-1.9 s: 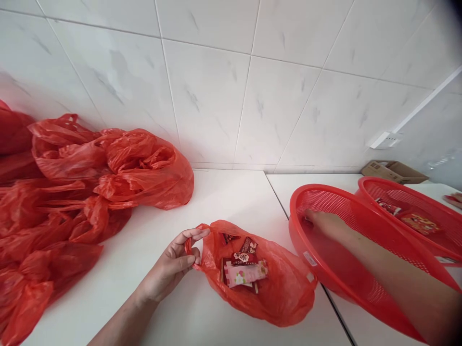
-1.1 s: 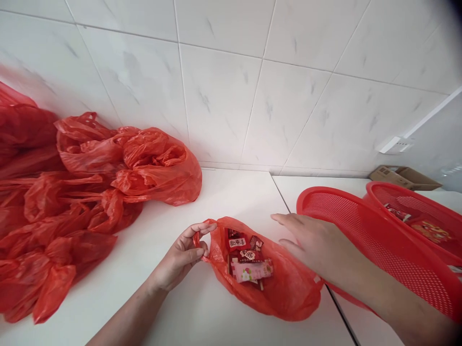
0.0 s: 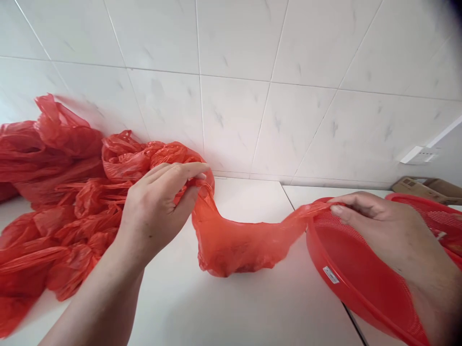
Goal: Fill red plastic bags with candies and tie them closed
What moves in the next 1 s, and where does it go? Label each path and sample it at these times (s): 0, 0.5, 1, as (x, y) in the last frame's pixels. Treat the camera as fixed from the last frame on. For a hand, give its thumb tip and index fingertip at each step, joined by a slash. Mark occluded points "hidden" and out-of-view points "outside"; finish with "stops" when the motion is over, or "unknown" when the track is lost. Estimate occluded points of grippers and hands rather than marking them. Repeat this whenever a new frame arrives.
red plastic bag: (242, 245) (254, 261) (260, 270)
left hand: (193, 184)/(209, 172) (250, 215)/(246, 215) (255, 235)/(260, 238)
right hand: (333, 209)/(332, 208) (264, 218)/(253, 204) (260, 211)/(263, 235)

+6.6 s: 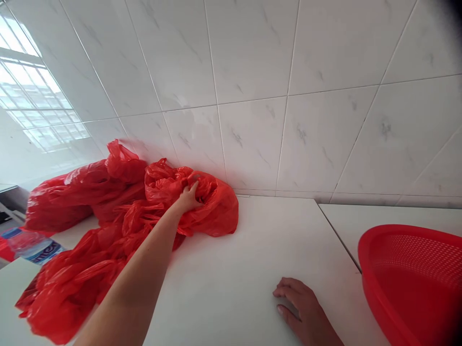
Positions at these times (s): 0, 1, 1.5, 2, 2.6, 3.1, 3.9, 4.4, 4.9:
red plastic bag: hidden hidden hidden (303, 241) (307, 244) (307, 244) (307, 244) (307, 258) (308, 274)
red plastic bag: hidden (165, 158) (200, 202) (251, 266) stops
red plastic bag: hidden hidden hidden hidden hidden (193, 174) (187, 131) (285, 225) (284, 232)
left hand: (204, 200)/(197, 183) (176, 161)/(173, 160) unknown
right hand: (283, 305)/(275, 299) (282, 304)/(276, 297) (280, 301)/(274, 295) (280, 303)/(274, 296) (279, 301)/(273, 297) (278, 300)/(273, 296) (278, 299)/(273, 295) (294, 275)/(297, 258) (292, 273)/(290, 263)

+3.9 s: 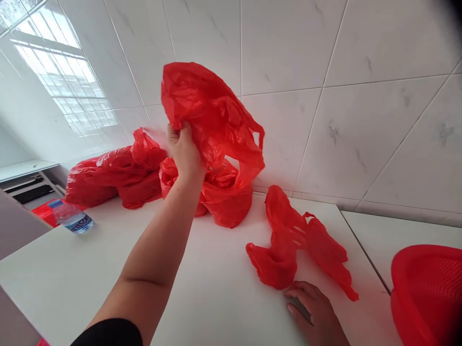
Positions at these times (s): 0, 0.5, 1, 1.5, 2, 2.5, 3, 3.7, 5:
red plastic bag: (328, 252) (327, 267) (326, 284) (325, 304) outside outside (301, 321) (316, 331) (296, 292)
red plastic bag: (272, 265) (272, 265) (272, 265) (246, 232) (247, 238) (259, 236) stops
red plastic bag: (282, 213) (282, 213) (282, 213) (294, 180) (313, 204) stops
red plastic bag: (213, 120) (307, 229) (302, 236) (283, 208) (280, 221) (291, 215) stops
left hand: (187, 123)/(188, 123) (292, 256)/(301, 225) (308, 297)/(319, 270) (286, 239)/(287, 228) (265, 254)/(265, 242) (295, 282)/(303, 279) (282, 310)/(275, 300) (261, 322)/(254, 317) outside
right hand: (290, 302)/(285, 298) (311, 282)/(315, 265) (307, 279)/(305, 268) outside/(330, 327) outside outside outside outside (324, 340)/(333, 302)

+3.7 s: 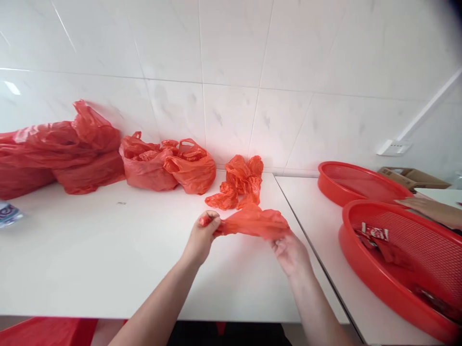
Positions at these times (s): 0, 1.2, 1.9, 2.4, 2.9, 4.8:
left hand: (223, 219)/(220, 221) (248, 232)/(258, 235) (236, 225)/(245, 225) (230, 213)/(237, 206) (230, 223)/(223, 204) (223, 212)/(219, 204)
right hand: (274, 225)/(273, 221) (259, 233)/(264, 217) (260, 223)/(255, 219) (258, 228)/(256, 210) (251, 218)/(252, 210) (331, 224)/(340, 220)

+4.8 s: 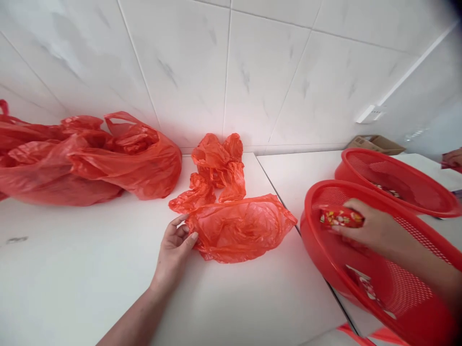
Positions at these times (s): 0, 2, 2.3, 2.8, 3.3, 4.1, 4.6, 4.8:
red plastic bag: (240, 229) (239, 229) (235, 233) (234, 227) (233, 227) (227, 241) (205, 224) (206, 232)
orange patterned snack packet: (341, 218) (229, 226) (229, 226) (229, 226) (229, 226) (229, 226) hidden hidden
dark red and white candy packet: hidden hidden (264, 221) (227, 248) (227, 248) (227, 248) hidden hidden
left hand: (196, 232)/(189, 217) (198, 235)/(191, 217) (199, 236)/(191, 218) (199, 236)/(192, 216) (198, 236)/(191, 217) (182, 218)/(172, 198) (138, 177)/(117, 127) (123, 169)/(144, 155)

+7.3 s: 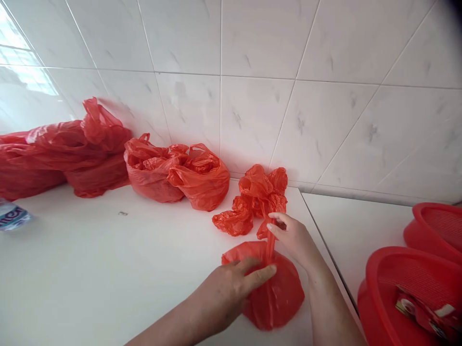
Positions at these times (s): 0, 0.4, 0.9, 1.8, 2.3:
red plastic bag: (269, 286) (163, 261) (107, 215) stops
red plastic bag: (234, 220) (234, 220) (226, 221) (234, 287) (228, 245)
left hand: (249, 301)/(276, 275) (136, 250)/(156, 242) (153, 231)/(154, 213) (246, 274)/(245, 234) (209, 229)/(204, 230)
right hand: (272, 224)/(268, 216) (253, 231)/(251, 223) (231, 251)/(224, 233) (253, 268)/(250, 270) (316, 276)/(320, 273)

